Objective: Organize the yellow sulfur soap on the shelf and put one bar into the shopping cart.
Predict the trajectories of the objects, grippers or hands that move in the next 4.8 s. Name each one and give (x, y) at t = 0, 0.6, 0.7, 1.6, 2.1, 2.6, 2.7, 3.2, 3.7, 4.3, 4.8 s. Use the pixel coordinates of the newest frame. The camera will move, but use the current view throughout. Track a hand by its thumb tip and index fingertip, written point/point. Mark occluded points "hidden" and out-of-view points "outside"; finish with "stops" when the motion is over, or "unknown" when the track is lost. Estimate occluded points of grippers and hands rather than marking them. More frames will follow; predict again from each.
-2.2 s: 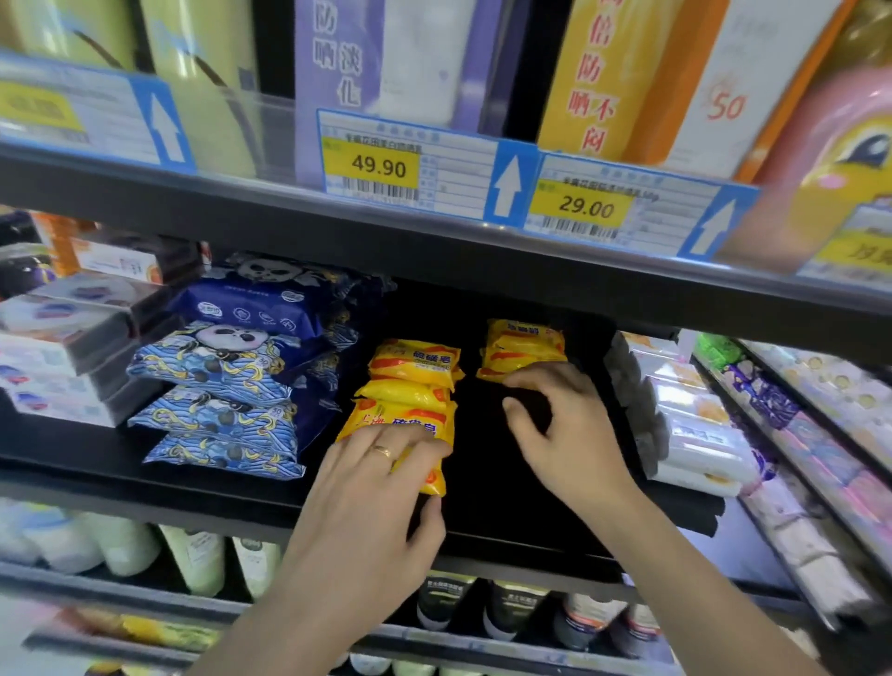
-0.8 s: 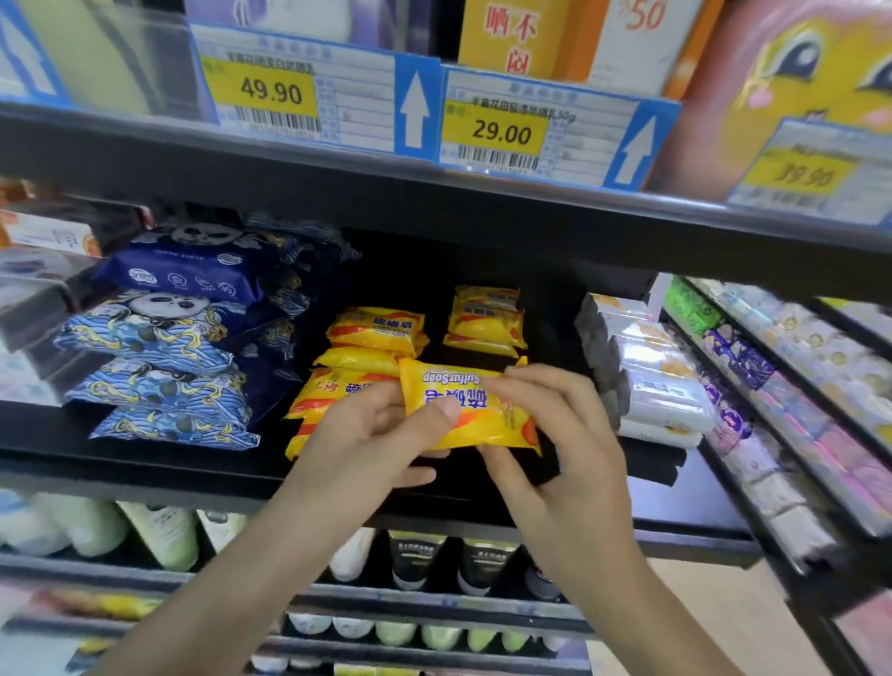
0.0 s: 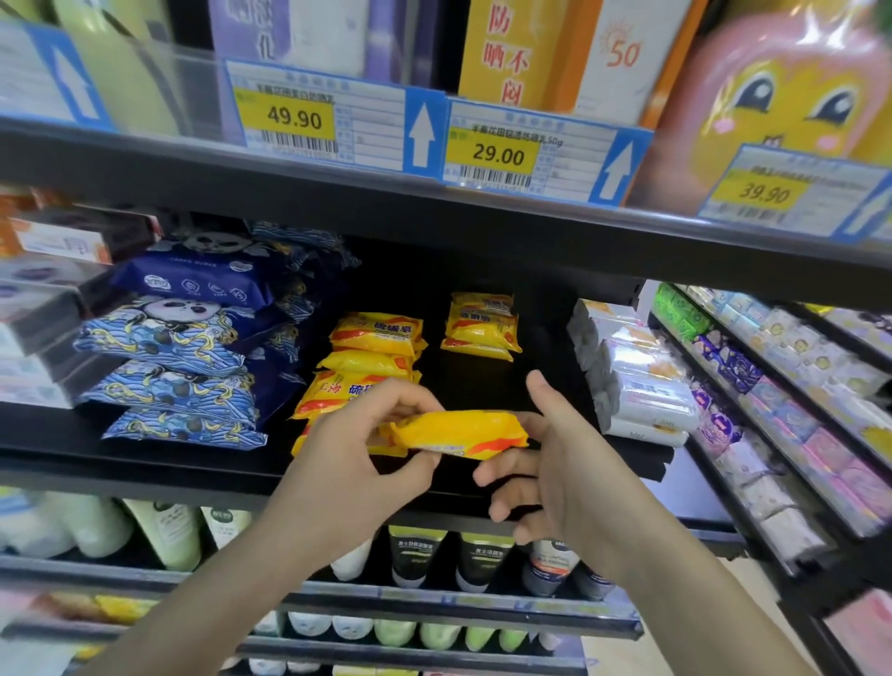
yellow sulfur soap bar: (459, 432) (458, 444) (463, 443) (443, 463) (405, 398) (361, 373) (365, 368) stops
yellow sulfur soap bar: (481, 330) (481, 330) (481, 330) (481, 330) (481, 330) (481, 330) (481, 330) (479, 326) (481, 332) (471, 447) (479, 464)
left hand: (438, 453)/(447, 419) (393, 457)/(419, 383) (379, 441)/(401, 381) (418, 442)/(410, 424) (336, 427)/(357, 423) (364, 474)/(373, 448) (376, 471)/(384, 450) (401, 458)/(409, 426) (392, 448)/(409, 418) (467, 446)/(463, 426) (473, 474)/(472, 444)
right hand: (525, 373)/(470, 426) (482, 445)/(466, 440) (488, 444)/(470, 430) (467, 508)/(459, 464) (407, 434)/(401, 384) (366, 384)/(351, 348) (375, 379)/(362, 345) (486, 353)/(486, 304) (493, 348)/(490, 318) (479, 485)/(474, 430) (509, 479)/(513, 419)

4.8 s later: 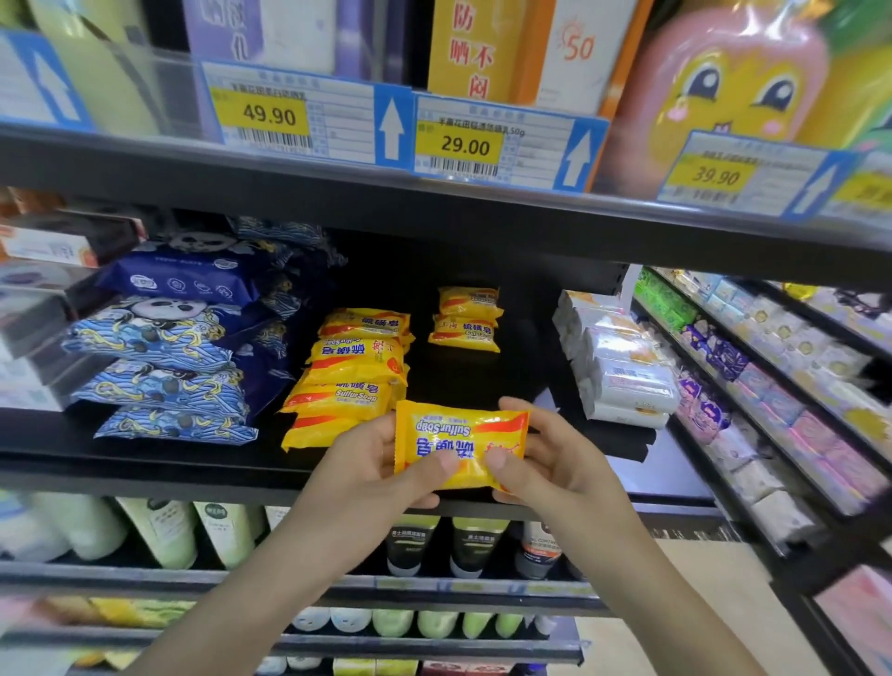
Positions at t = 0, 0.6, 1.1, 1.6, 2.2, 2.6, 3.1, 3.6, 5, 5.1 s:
yellow sulfur soap bar: (461, 445) (452, 454) (435, 486) (435, 472) (427, 455) (437, 466) (424, 453) (388, 323) (358, 322) (358, 322)
left hand: (457, 455)/(456, 429) (425, 471)/(429, 440) (411, 465)/(429, 465) (411, 456)/(415, 446) (418, 465)/(414, 425) (418, 478)/(427, 441) (397, 479)/(397, 410) (347, 487)/(368, 448) (411, 471)/(428, 449) (409, 475)/(427, 457)
right hand: (491, 459)/(495, 404) (479, 473)/(473, 431) (468, 517)/(449, 484) (522, 479)/(511, 421) (499, 440)/(471, 421) (464, 446)/(437, 444) (445, 484)/(443, 438) (395, 344)/(399, 302) (461, 358)/(462, 331) (461, 363)/(461, 345)

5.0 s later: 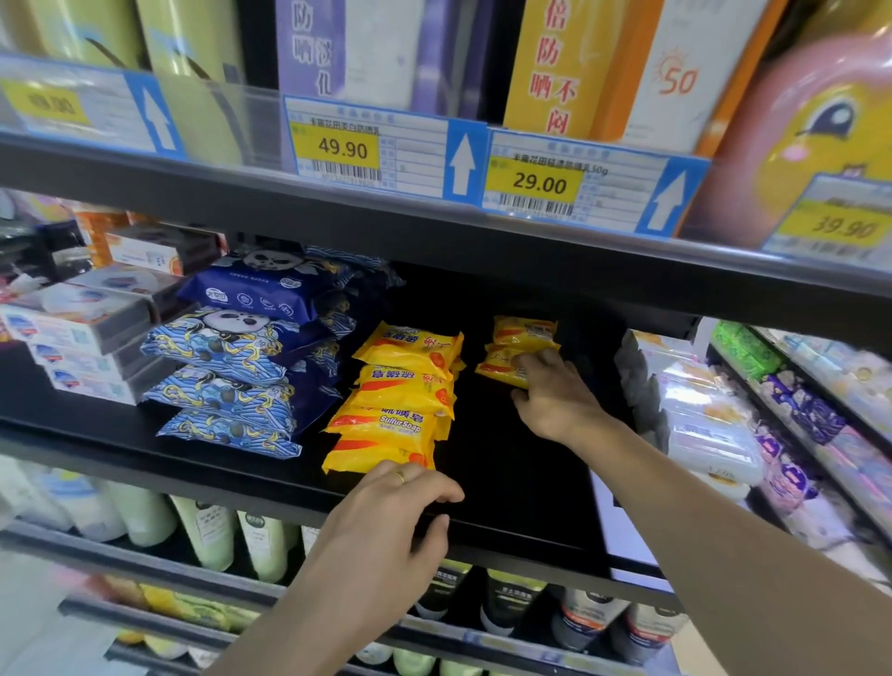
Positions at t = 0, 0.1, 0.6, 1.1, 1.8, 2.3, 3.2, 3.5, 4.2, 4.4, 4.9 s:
yellow sulfur soap bar: (510, 365) (510, 367) (513, 403) (530, 453) (493, 535) (480, 521) (450, 519) (455, 514) (462, 493) (461, 498) (471, 492)
left hand: (449, 512)/(468, 491) (446, 517)/(466, 500) (440, 536)/(464, 521) (464, 501)/(469, 486) (471, 523)/(457, 547) (451, 518)/(460, 499) (446, 492)/(456, 501) (446, 497)/(457, 499) (438, 496)/(448, 476) (434, 504)/(441, 480) (408, 422)/(444, 496)
right hand: (511, 393)/(515, 363) (511, 398)/(512, 378) (513, 427)/(526, 379) (533, 483)/(541, 425) (503, 579)/(555, 467) (509, 529)/(505, 499) (480, 558)/(476, 510) (496, 571)/(474, 509) (495, 516)/(502, 454) (483, 516)/(481, 479) (483, 529)/(491, 485)

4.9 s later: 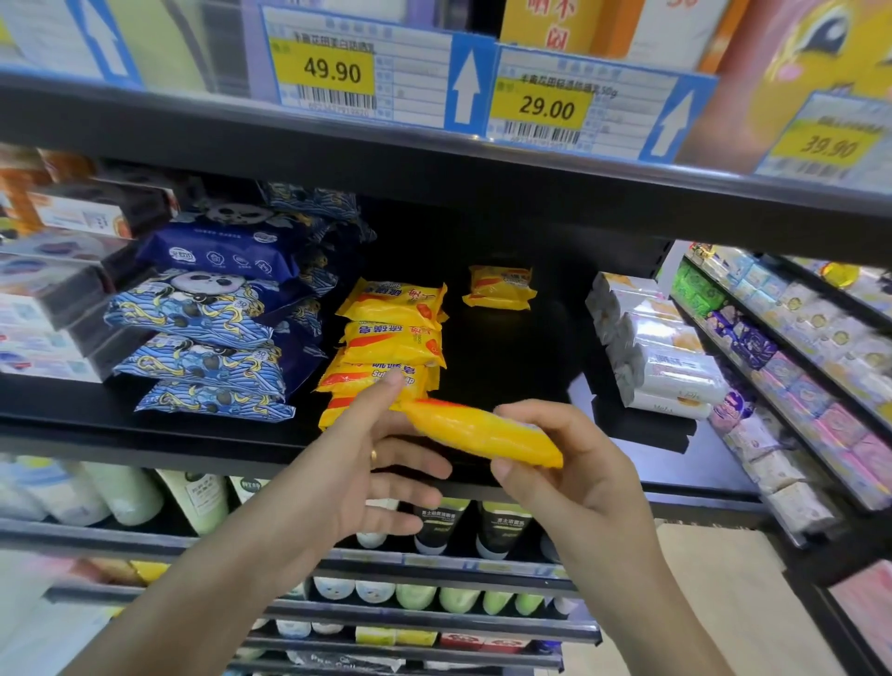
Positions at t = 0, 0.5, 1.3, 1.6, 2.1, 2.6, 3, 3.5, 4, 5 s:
yellow sulfur soap bar: (479, 431) (470, 464) (465, 381) (499, 355) (491, 396) stops
yellow sulfur soap bar: (500, 282) (500, 282) (500, 282) (500, 282) (500, 282) (492, 284) (494, 290) (511, 317) (489, 438) (475, 446)
left hand: (411, 371)/(447, 440) (455, 448)/(458, 447) (395, 409)/(408, 399) (412, 475)/(418, 436) (428, 465)/(435, 439) (422, 471)/(427, 454) (424, 473)/(427, 458) (418, 451)/(427, 448) (482, 428)/(480, 419) (455, 462)/(461, 431)
right hand: (493, 463)/(499, 422) (493, 511)/(488, 459) (470, 417)/(477, 371) (500, 380)/(502, 348) (492, 353)/(491, 338) (500, 306)/(501, 263) (498, 312)/(500, 276) (512, 338)/(514, 291) (491, 471)/(480, 399) (496, 460)/(484, 425)

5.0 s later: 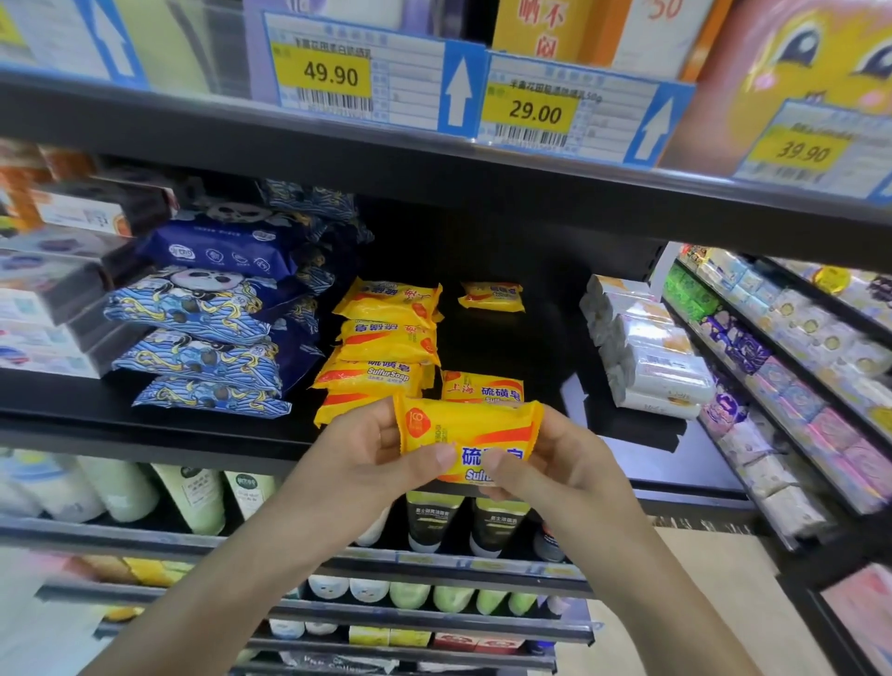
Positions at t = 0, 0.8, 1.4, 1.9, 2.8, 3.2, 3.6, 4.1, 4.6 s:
yellow sulfur soap bar: (467, 440) (460, 451) (455, 443) (457, 429) (481, 435) (460, 469) (457, 461) (501, 390) (484, 344)
left hand: (447, 456)/(454, 426) (445, 411)/(452, 427) (435, 428)/(439, 421) (430, 427)/(435, 408) (403, 426)/(425, 422) (459, 452)/(476, 462) (439, 445)/(443, 416) (434, 410)/(432, 385) (453, 456)/(459, 407)
right hand: (488, 454)/(476, 421) (483, 481)/(479, 439) (505, 465)/(517, 377) (519, 436)/(500, 412) (483, 466)/(493, 431) (469, 493)/(473, 454) (455, 521)/(464, 456) (493, 427)/(491, 373) (478, 352)/(471, 325)

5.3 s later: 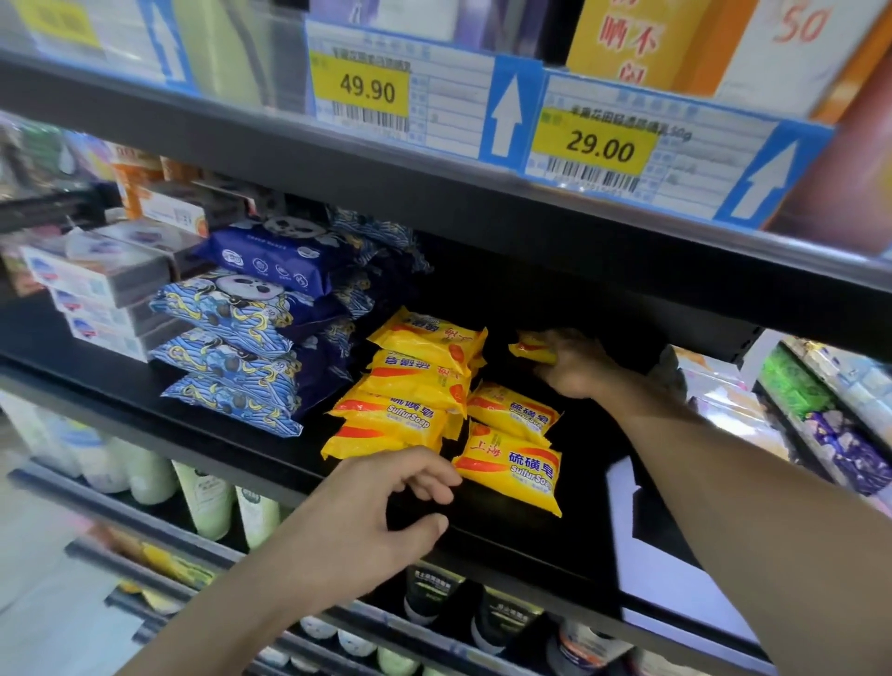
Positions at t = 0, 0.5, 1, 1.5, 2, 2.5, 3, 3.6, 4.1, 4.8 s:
yellow sulfur soap bar: (539, 348) (549, 349) (490, 476) (419, 511) (390, 497) (393, 504) (375, 565) (392, 539) (394, 540) (363, 574)
left hand: (442, 522)/(463, 488) (441, 510)/(461, 487) (461, 453)/(477, 475) (444, 505)/(456, 493) (419, 510)/(432, 490) (380, 427)/(415, 494) (411, 525)/(425, 534) (420, 507)/(429, 473) (434, 526)/(441, 472) (404, 531)/(430, 547)
right hand: (534, 367)/(537, 330) (550, 370)/(560, 339) (507, 525)/(506, 455) (496, 542)/(527, 459) (448, 517)/(466, 469) (451, 548)/(467, 496) (438, 595)/(440, 526) (517, 525)/(507, 490) (461, 555)/(470, 513) (440, 598)/(446, 545)

